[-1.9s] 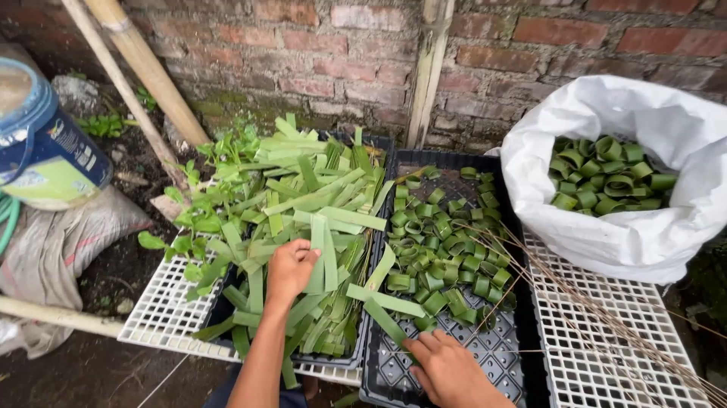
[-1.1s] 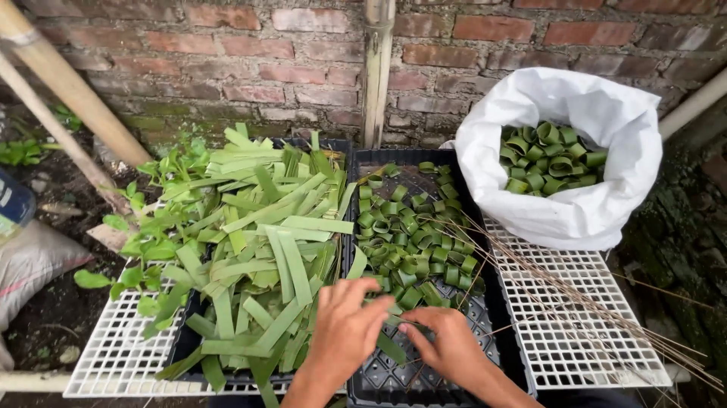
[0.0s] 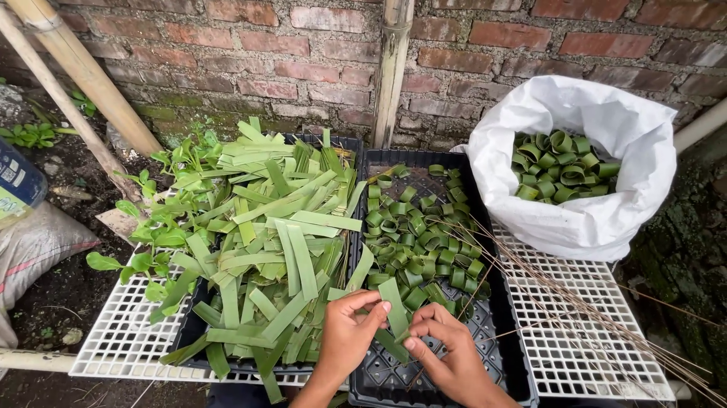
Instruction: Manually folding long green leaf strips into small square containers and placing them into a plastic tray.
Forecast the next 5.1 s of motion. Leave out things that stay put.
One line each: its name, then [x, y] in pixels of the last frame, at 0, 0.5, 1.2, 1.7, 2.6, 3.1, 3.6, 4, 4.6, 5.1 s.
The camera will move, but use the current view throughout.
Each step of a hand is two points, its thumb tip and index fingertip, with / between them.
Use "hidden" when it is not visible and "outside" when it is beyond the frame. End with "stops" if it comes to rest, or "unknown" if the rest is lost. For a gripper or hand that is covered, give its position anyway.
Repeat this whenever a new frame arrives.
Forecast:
green leaf strip: [394, 309] [405, 322] [417, 323] [419, 327] [415, 327] [416, 315] [412, 314] [406, 312] [369, 297] [398, 311]
thin brown stick: [498, 335] [498, 335] [498, 335] [498, 335] [498, 335] [498, 335] [498, 335] [498, 335] [471, 348] [475, 338]
left hand: [390, 306]/[391, 297] [398, 314]/[405, 303] [400, 323]/[417, 317] [400, 326]/[418, 323] [399, 329]/[414, 329] [417, 330]/[416, 335] [413, 326]/[413, 328] [412, 326]/[413, 320] [374, 305]/[380, 316] [402, 325]/[402, 314]
right hand: [405, 340]/[405, 342] [408, 327]/[410, 339] [420, 327]/[415, 337] [419, 331]/[419, 343] [420, 337]/[416, 343] [422, 327]/[419, 337] [418, 329]/[420, 335] [412, 328]/[414, 327] [384, 367]/[399, 376] [427, 331]/[427, 327]

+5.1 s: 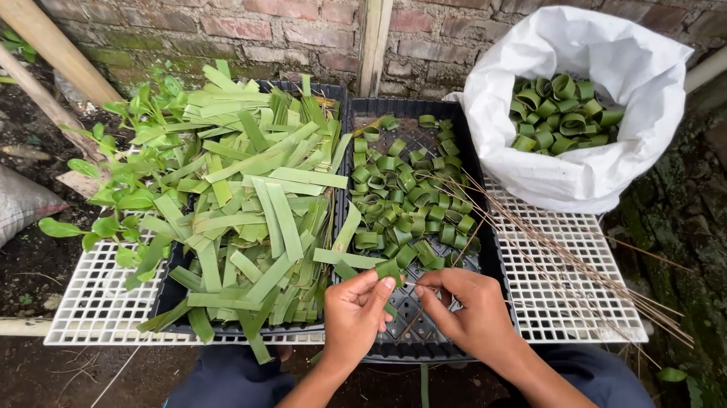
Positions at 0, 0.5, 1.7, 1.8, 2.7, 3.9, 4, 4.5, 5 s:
green leaf strip: [387, 271] [410, 277] [414, 276] [414, 276] [414, 282] [420, 287] [419, 287] [417, 301] [413, 296]
left hand: [392, 284]/[392, 273] [407, 295]/[411, 299] [406, 295]/[407, 282] [406, 296]/[405, 280] [409, 298]/[407, 278] [408, 297]/[411, 296] [408, 298]/[409, 302] [407, 305]/[403, 326] [404, 298]/[410, 305]
right hand: [418, 290]/[418, 286] [420, 291]/[419, 287] [420, 289]/[417, 286] [418, 291]/[417, 288] [413, 294]/[412, 288] [412, 297]/[415, 300] [412, 299]/[416, 304] [410, 310]/[411, 310] [421, 302]/[421, 298]

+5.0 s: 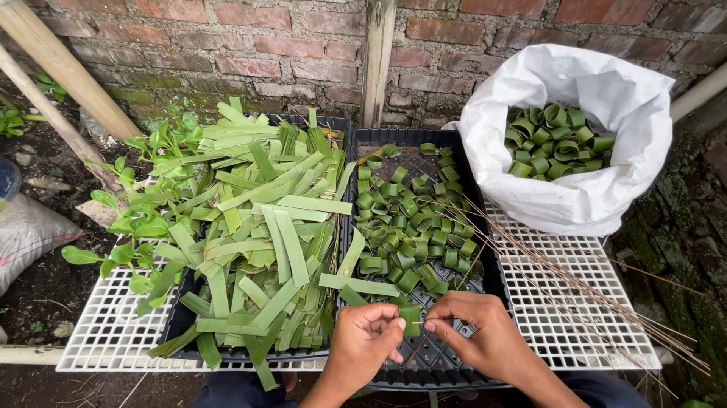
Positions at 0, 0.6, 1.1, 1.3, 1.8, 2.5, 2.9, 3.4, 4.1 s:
green leaf strip: [410, 320] [412, 322] [413, 314] [413, 310] [405, 302] [427, 344] stops
green leaf strip: [292, 248] [292, 248] [292, 248] [292, 248] [292, 248] [292, 248] [292, 248] [292, 248] [298, 234]
thin brown stick: [460, 318] [460, 321] [464, 312] [468, 309] [463, 309] [480, 304] [457, 325] [447, 316] [483, 326]
left hand: [406, 323]/[412, 330] [410, 325]/[412, 337] [404, 322]/[409, 319] [410, 322]/[406, 324] [403, 313]/[404, 321] [396, 321]/[397, 295] [407, 321]/[412, 320] [406, 317]/[403, 299] [304, 264]/[287, 249]
right hand: [423, 327]/[423, 323] [420, 327]/[419, 328] [423, 317]/[426, 317] [422, 317]/[421, 313] [424, 313]/[420, 308] [446, 303]/[444, 303] [427, 325]/[421, 320] [430, 320]/[425, 315] [414, 343]/[413, 352]

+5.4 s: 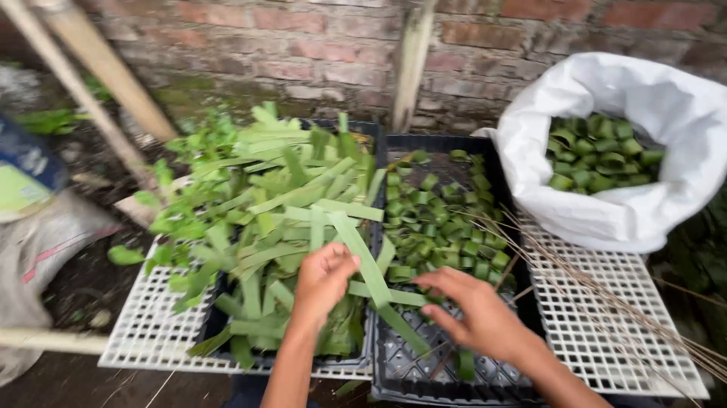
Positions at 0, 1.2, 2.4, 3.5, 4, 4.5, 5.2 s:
green leaf strip: [361, 258] [409, 305] [423, 312] [424, 305] [424, 305] [425, 305] [418, 303]
left hand: [356, 258]/[351, 269] [399, 294]/[408, 291] [405, 304]/[421, 298] [414, 305]/[420, 309] [414, 305]/[420, 310] [416, 306]/[423, 312] [414, 306]/[416, 309]
right hand: [423, 308]/[411, 284] [418, 318]/[423, 332] [432, 311]/[424, 324] [431, 321]/[420, 317] [429, 323]/[416, 312] [427, 322]/[422, 325] [423, 322]/[417, 314]

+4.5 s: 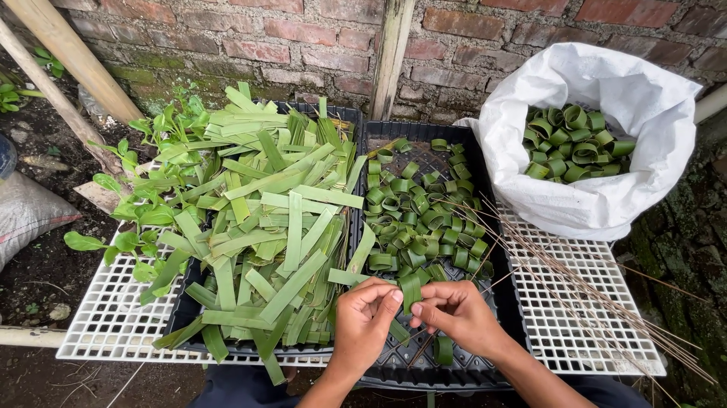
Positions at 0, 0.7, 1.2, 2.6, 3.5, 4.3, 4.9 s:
thin brown stick: [419, 350] [419, 350] [419, 350] [472, 312] [476, 326] [477, 310] [472, 307]
left hand: [401, 293]/[407, 298] [399, 293]/[401, 296] [406, 292]/[406, 298] [404, 300]/[412, 298] [413, 310]/[417, 299] stops
right hand: [412, 309]/[407, 312] [408, 308]/[401, 301] [408, 302]/[406, 301] [427, 313]/[428, 311] [428, 313]/[433, 323] [418, 305]/[418, 299] [419, 312]/[417, 306]

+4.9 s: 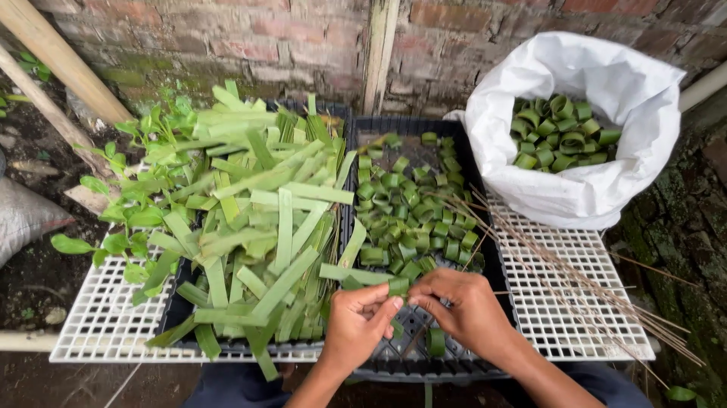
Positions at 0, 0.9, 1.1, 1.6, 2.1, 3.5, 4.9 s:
green leaf strip: [399, 288] [404, 297] [402, 301] [404, 304] [402, 300] [399, 288] [401, 296]
left hand: [400, 301]/[396, 283] [397, 304]/[400, 313] [397, 309]/[396, 323] [402, 312]/[404, 320] [397, 305]/[401, 311] [390, 299]/[393, 295] [394, 300]/[399, 297]
right hand: [408, 304]/[407, 297] [404, 308]/[414, 312] [404, 313]/[409, 314] [405, 315]/[407, 313] [412, 308]/[409, 304] [417, 287]/[415, 289] [415, 297]/[412, 297]

